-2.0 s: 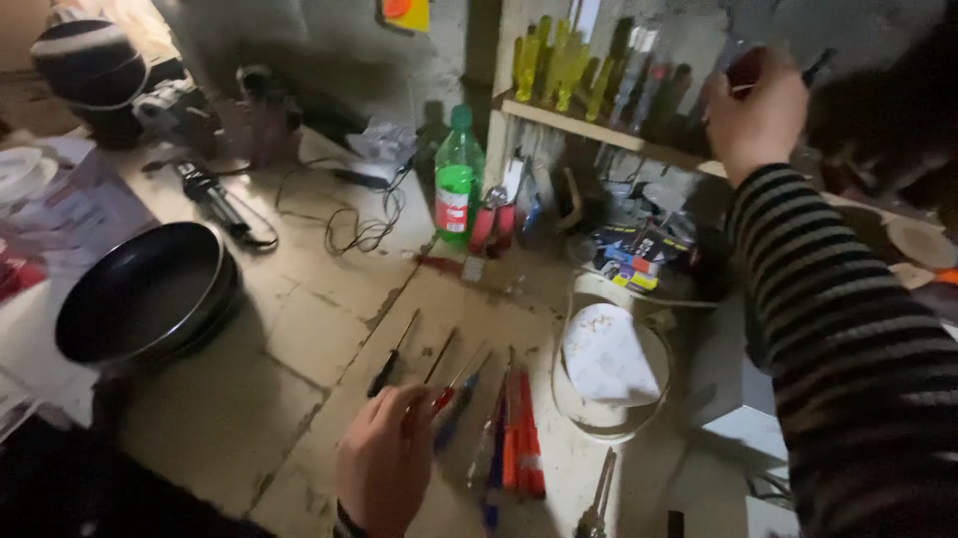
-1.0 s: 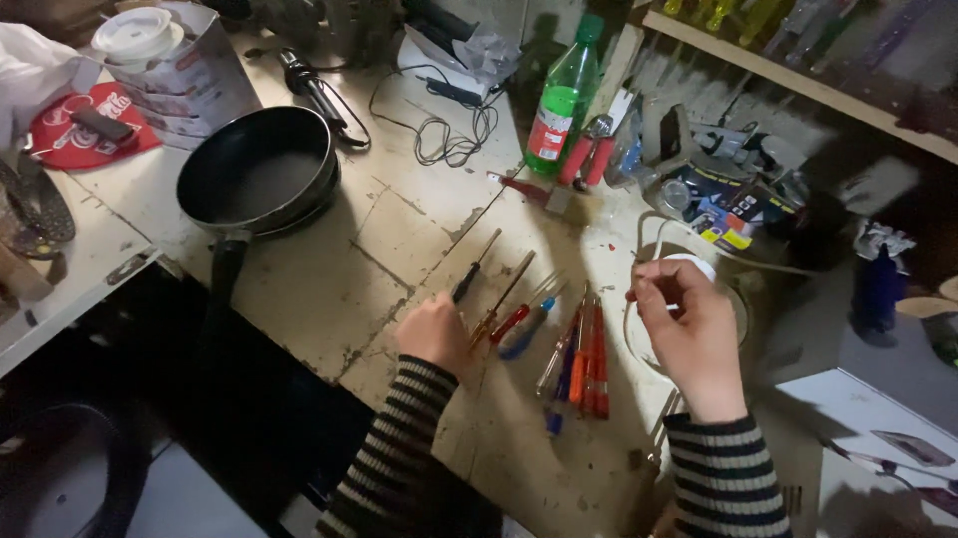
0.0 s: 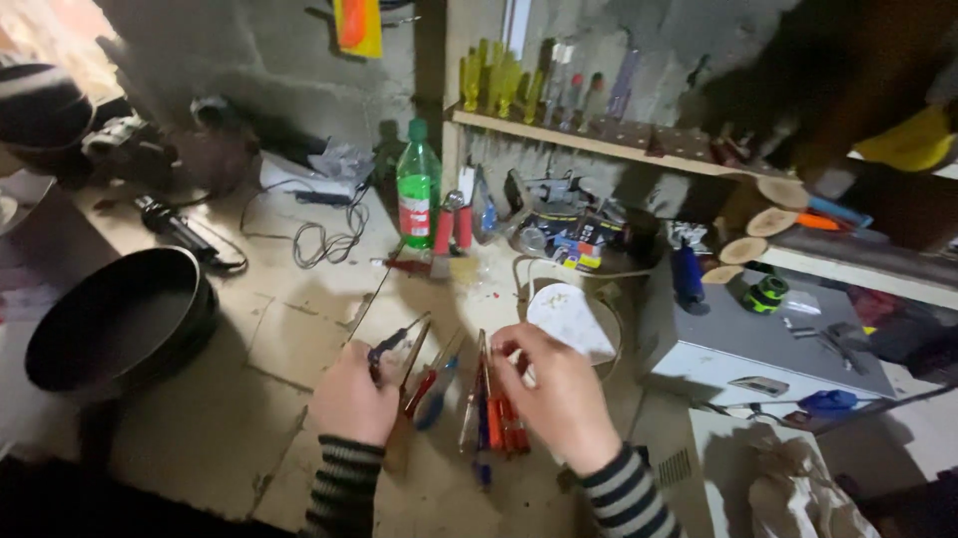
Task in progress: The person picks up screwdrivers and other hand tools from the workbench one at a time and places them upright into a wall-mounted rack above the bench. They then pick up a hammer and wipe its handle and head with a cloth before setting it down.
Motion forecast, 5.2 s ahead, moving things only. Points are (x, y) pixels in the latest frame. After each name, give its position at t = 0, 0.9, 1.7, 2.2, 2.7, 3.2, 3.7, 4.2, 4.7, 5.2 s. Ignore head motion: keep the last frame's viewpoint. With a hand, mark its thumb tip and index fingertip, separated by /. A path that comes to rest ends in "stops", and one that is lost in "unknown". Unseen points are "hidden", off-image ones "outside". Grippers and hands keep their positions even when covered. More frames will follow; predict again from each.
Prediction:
black-handled screwdriver: (391, 342) (544, 367) (726, 159) (718, 60) (690, 59) (668, 72) (644, 103) hidden hidden hidden
left hand: (380, 357)/(370, 371) (503, 382)/(484, 369) (460, 372)/(463, 375) (456, 376)/(453, 373) (450, 371)/(451, 373) (448, 369)/(450, 369) (446, 362)/(444, 376) (442, 405)/(430, 418) (421, 423)/(414, 423) (415, 423)/(413, 424)
right hand: (497, 357)/(493, 346) (526, 369)/(534, 343) (734, 151)/(771, 120) (734, 50)/(765, 20) (700, 50)/(720, 26) (677, 69)/(689, 44) (665, 91)/(661, 78) (640, 199)/(635, 198) (546, 348)/(535, 335) (544, 371)/(537, 359)

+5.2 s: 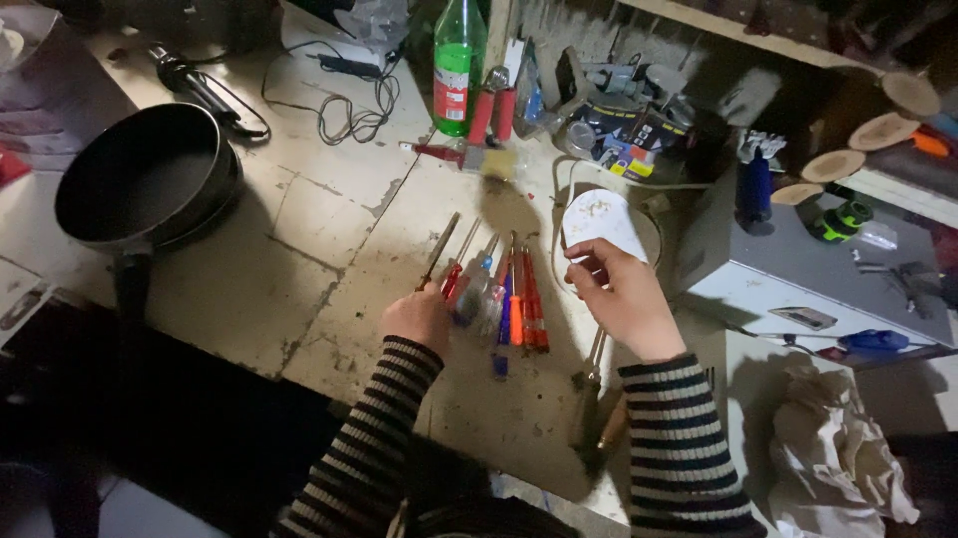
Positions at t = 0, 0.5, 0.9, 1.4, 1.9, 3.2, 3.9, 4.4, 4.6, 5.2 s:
dark red-handled screwdriver: (452, 279) (454, 265) (467, 258) (682, 79) outside outside hidden hidden hidden outside
red-orange tester screwdriver: (536, 306) (536, 306) (536, 306) (536, 306) (536, 306) (536, 306) (536, 306) (525, 298) (526, 297) (635, 253)
red-orange tester screwdriver: (527, 308) (527, 308) (527, 308) (527, 308) (527, 308) (527, 308) (527, 308) (513, 303) (514, 301) (522, 282)
left hand: (432, 308)/(430, 309) (452, 277)/(439, 286) (473, 257)/(460, 260) (462, 242)/(465, 237) (447, 240)/(450, 241) (463, 283)/(456, 301) (522, 342)/(521, 332) (519, 334)/(506, 339) (517, 336)/(505, 339) (499, 308)/(497, 317)
right hand: (574, 268)/(567, 257) (546, 274)/(540, 243) (489, 275)/(479, 240) (682, 83)/(725, 16) outside outside (540, 315)/(542, 306) (516, 335)/(542, 338) (531, 333)/(546, 349) (649, 222)/(658, 239)

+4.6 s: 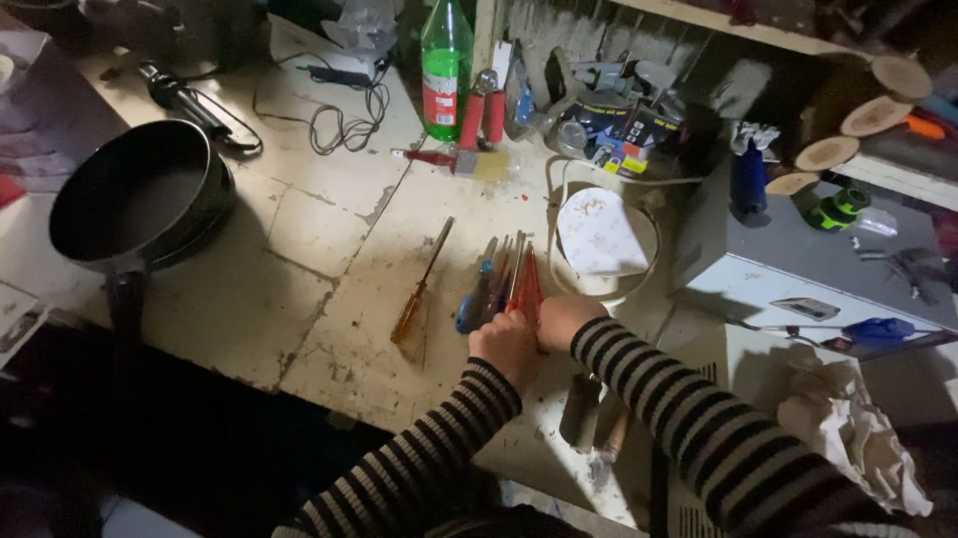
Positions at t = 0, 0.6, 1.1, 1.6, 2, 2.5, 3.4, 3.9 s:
red-orange tester screwdriver: (534, 287) (651, 233) outside outside outside outside outside outside
red-orange tester screwdriver: (522, 291) (537, 271) (543, 270) (560, 257) (532, 237) (521, 243) (565, 213) (610, 170)
left hand: (526, 327)/(515, 330) (508, 298)/(507, 308) (527, 266)/(513, 259) (514, 276)/(505, 252) (460, 286)/(477, 238) (494, 258)/(485, 271) (536, 257)/(515, 238) (548, 227)/(535, 216)
right hand: (540, 323)/(557, 338) (655, 202)/(665, 219) outside outside outside outside outside (679, 73)/(667, 71)

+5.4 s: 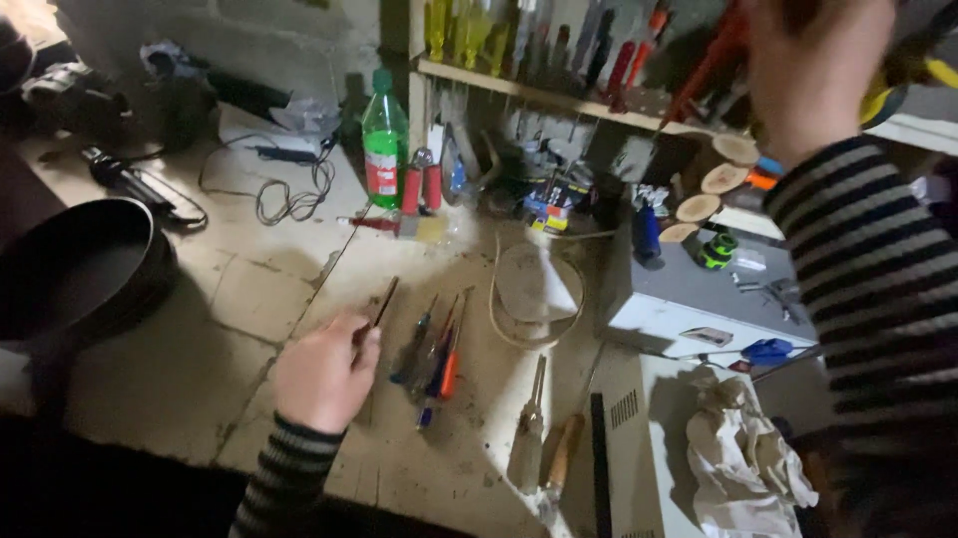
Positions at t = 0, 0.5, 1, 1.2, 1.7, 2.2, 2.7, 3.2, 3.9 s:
red-orange tester screwdriver: (716, 55) outside outside outside (701, 8) (689, 11) (670, 40) (658, 39) (658, 39)
long amber-handled screwdriver: (373, 324) (373, 324) (351, 359) (351, 363) (343, 343) (332, 315) (337, 292) (394, 268) (452, 307)
left hand: (372, 333)/(362, 331) (349, 359)/(320, 379) (332, 408)/(322, 419) (329, 431)/(319, 422) (326, 388)/(313, 408) (302, 347)/(291, 339) (299, 320)/(293, 315) (373, 293)/(357, 278) (460, 325)/(446, 301)
right hand: outside outside outside outside outside (711, 4)/outside (674, 57)/(672, 35) (510, 208)/(484, 182) (468, 317)/(466, 291)

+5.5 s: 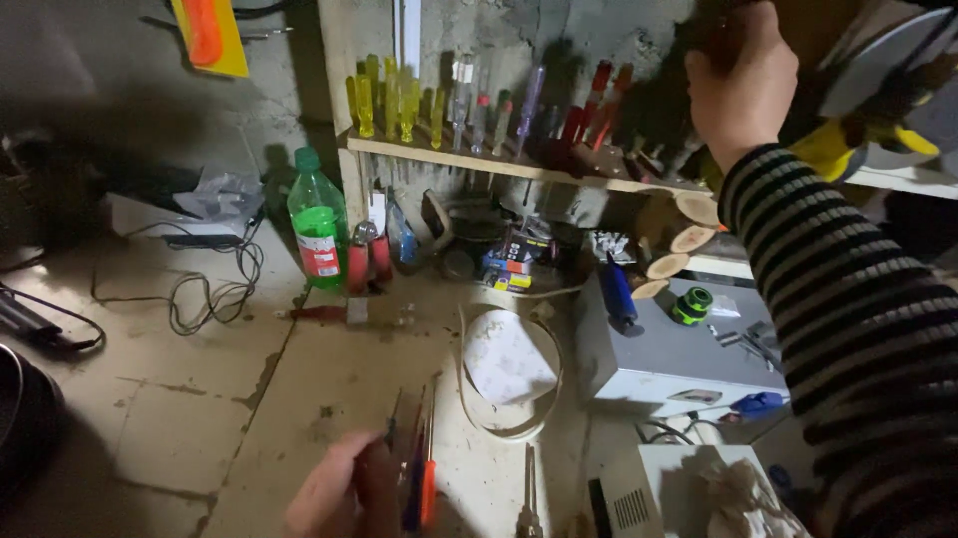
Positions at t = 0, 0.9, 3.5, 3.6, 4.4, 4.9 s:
long amber-handled screwdriver: (716, 52) (688, 62) hidden hidden hidden hidden
clear tester screwdriver: (404, 499) (404, 499) (404, 499) (404, 499) (391, 486) (389, 477)
left hand: (388, 461)/(387, 427) (388, 445)/(393, 428) (368, 484)/(354, 474) (371, 497)/(361, 495) (406, 526)/(382, 522) (410, 511)/(393, 526)
right hand: (698, 55)/(729, 23) (698, 37)/(718, 34) (544, 134)/(571, 139) (531, 184)/(538, 182) (444, 482)/(447, 472) (424, 502)/(428, 493)

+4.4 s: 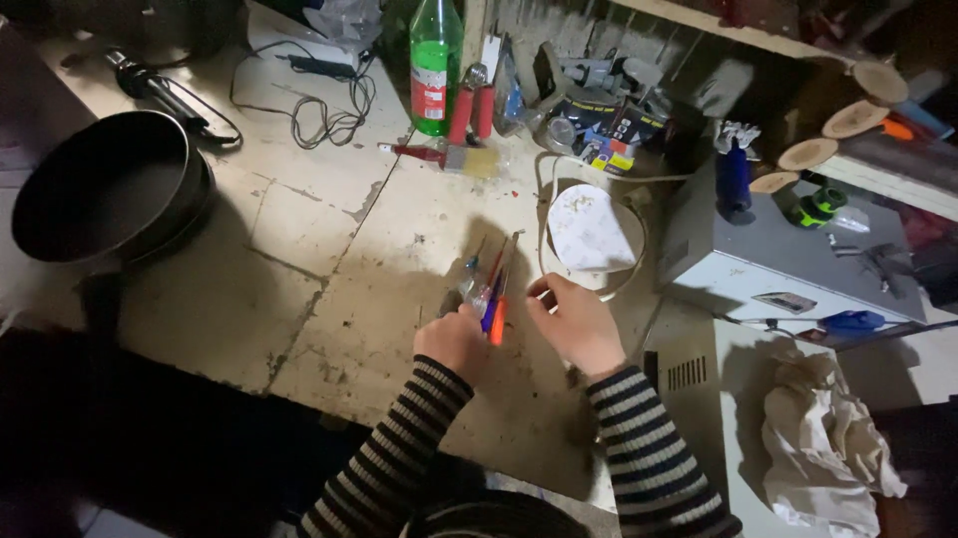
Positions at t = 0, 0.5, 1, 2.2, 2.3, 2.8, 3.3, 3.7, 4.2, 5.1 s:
clear tester screwdriver: (482, 296) (477, 291) (506, 294) (760, 183) (894, 105) outside outside outside outside outside
dark blue tester screwdriver: (489, 314) (489, 314) (489, 314) (489, 314) (489, 314) (489, 314) (489, 314) (487, 334) (502, 330) (543, 283)
left hand: (483, 339)/(463, 332) (487, 330)/(469, 339) (478, 305)/(456, 310) (516, 285)/(511, 264) (506, 281)/(504, 265) (475, 277)/(477, 275) (484, 305)/(473, 314) (464, 353)/(459, 360) (491, 354)/(477, 367) (532, 300)/(509, 310)
right hand: (531, 302)/(532, 298) (520, 301)/(521, 299) (539, 301)/(536, 291) (695, 203)/(710, 172) (802, 136)/(841, 130) outside outside outside outside (628, 205)/(594, 185)

